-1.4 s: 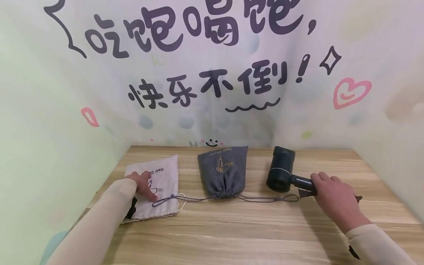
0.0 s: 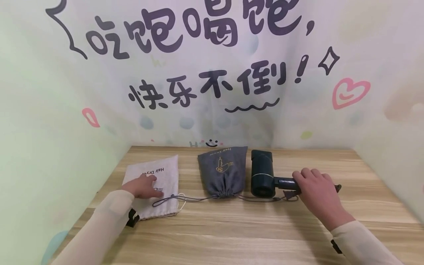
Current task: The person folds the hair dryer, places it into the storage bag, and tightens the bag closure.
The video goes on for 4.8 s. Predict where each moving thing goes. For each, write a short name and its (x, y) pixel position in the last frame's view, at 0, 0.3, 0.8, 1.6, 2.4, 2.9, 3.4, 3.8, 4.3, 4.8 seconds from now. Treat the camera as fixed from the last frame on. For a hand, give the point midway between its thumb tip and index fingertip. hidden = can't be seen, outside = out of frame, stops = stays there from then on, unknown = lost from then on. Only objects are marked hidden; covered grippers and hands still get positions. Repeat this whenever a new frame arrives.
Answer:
dark teal folding hair dryer: (271, 178) (265, 179) (260, 177) (246, 175) (238, 175) (238, 176) (237, 176) (237, 176) (238, 178) (237, 180)
left hand: (159, 187) (177, 179) (211, 178) (241, 184) (242, 180) (240, 182) (239, 182) (238, 182) (238, 184) (237, 186)
right hand: (297, 186) (293, 186) (287, 183) (273, 181) (264, 181) (265, 182) (264, 181) (265, 181) (263, 183) (262, 185)

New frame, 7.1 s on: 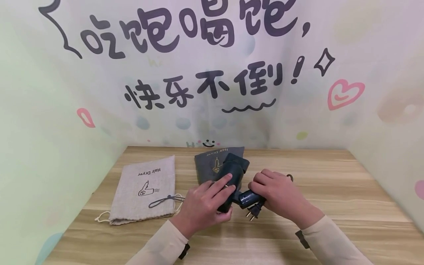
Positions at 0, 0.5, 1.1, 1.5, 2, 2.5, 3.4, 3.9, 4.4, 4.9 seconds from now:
dark teal folding hair dryer: (237, 188) (239, 190) (239, 194) (240, 195) (240, 196) (241, 197) (242, 199) stops
left hand: (232, 195) (232, 198) (232, 203) (231, 205) (231, 207) (232, 208) (233, 210) (235, 210) (237, 211) (233, 210)
right hand: (253, 193) (254, 195) (253, 197) (254, 198) (253, 200) (252, 199) stops

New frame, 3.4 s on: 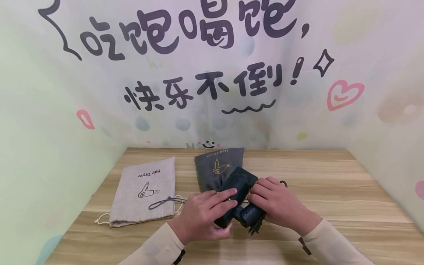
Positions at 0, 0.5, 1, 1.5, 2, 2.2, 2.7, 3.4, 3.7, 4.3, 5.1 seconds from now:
dark teal folding hair dryer: (242, 200) (243, 201) (244, 202) (241, 201) (239, 198) (240, 199) (238, 199) (237, 199) (236, 197) (238, 194) (235, 192)
left hand: (233, 211) (235, 211) (237, 212) (233, 211) (227, 208) (226, 209) (225, 211) (223, 207) (219, 205) (179, 194) (144, 215)
right hand: (250, 202) (252, 202) (250, 204) (250, 202) (252, 204) (253, 205) (252, 212) (249, 212) (248, 211) (252, 207) (251, 206)

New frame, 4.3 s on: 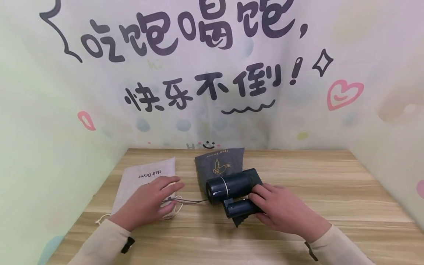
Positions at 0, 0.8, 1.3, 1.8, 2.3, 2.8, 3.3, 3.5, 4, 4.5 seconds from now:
dark teal folding hair dryer: (237, 194) (235, 192) (235, 194) (234, 195) (232, 196) (230, 197) (225, 199) (222, 199) (210, 200) (199, 199)
left hand: (180, 194) (145, 215) (144, 204) (149, 195) (154, 192) (160, 191) stops
right hand: (251, 207) (251, 206) (250, 208) (250, 208) (248, 209) (247, 210) (240, 211) (237, 211) (226, 210) (214, 209)

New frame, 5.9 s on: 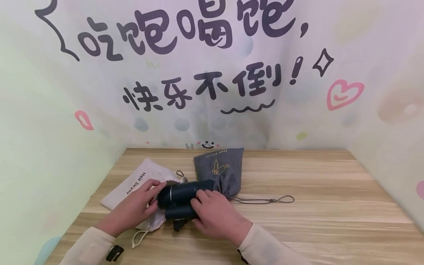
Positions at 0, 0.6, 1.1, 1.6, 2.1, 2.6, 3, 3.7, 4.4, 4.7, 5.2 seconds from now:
dark teal folding hair dryer: (185, 199) (184, 196) (180, 196) (178, 199) (179, 203) stops
left hand: (162, 191) (164, 193) (164, 191) (168, 194) (169, 211) (171, 213) (171, 215) stops
right hand: (192, 211) (186, 207) (182, 207) (180, 213) (179, 205) (174, 189) (175, 192) stops

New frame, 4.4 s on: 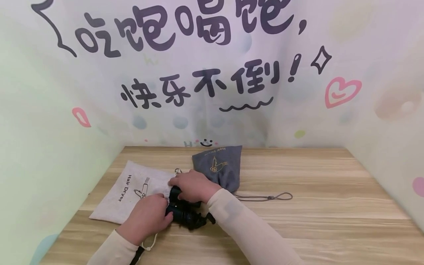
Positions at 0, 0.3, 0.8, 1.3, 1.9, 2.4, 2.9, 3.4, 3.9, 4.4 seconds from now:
off-white drawstring storage bag: (136, 194) (136, 193) (140, 189) (146, 184) (156, 178) (164, 175) (169, 172) stops
left hand: (168, 213) (171, 213) (169, 214) (168, 212) (170, 207) (170, 205) (168, 200) (170, 204) (170, 217) (172, 216)
right hand: (173, 190) (173, 191) (173, 192) (175, 193) (179, 194) (179, 195) (179, 196) (180, 196) (188, 186) (187, 189)

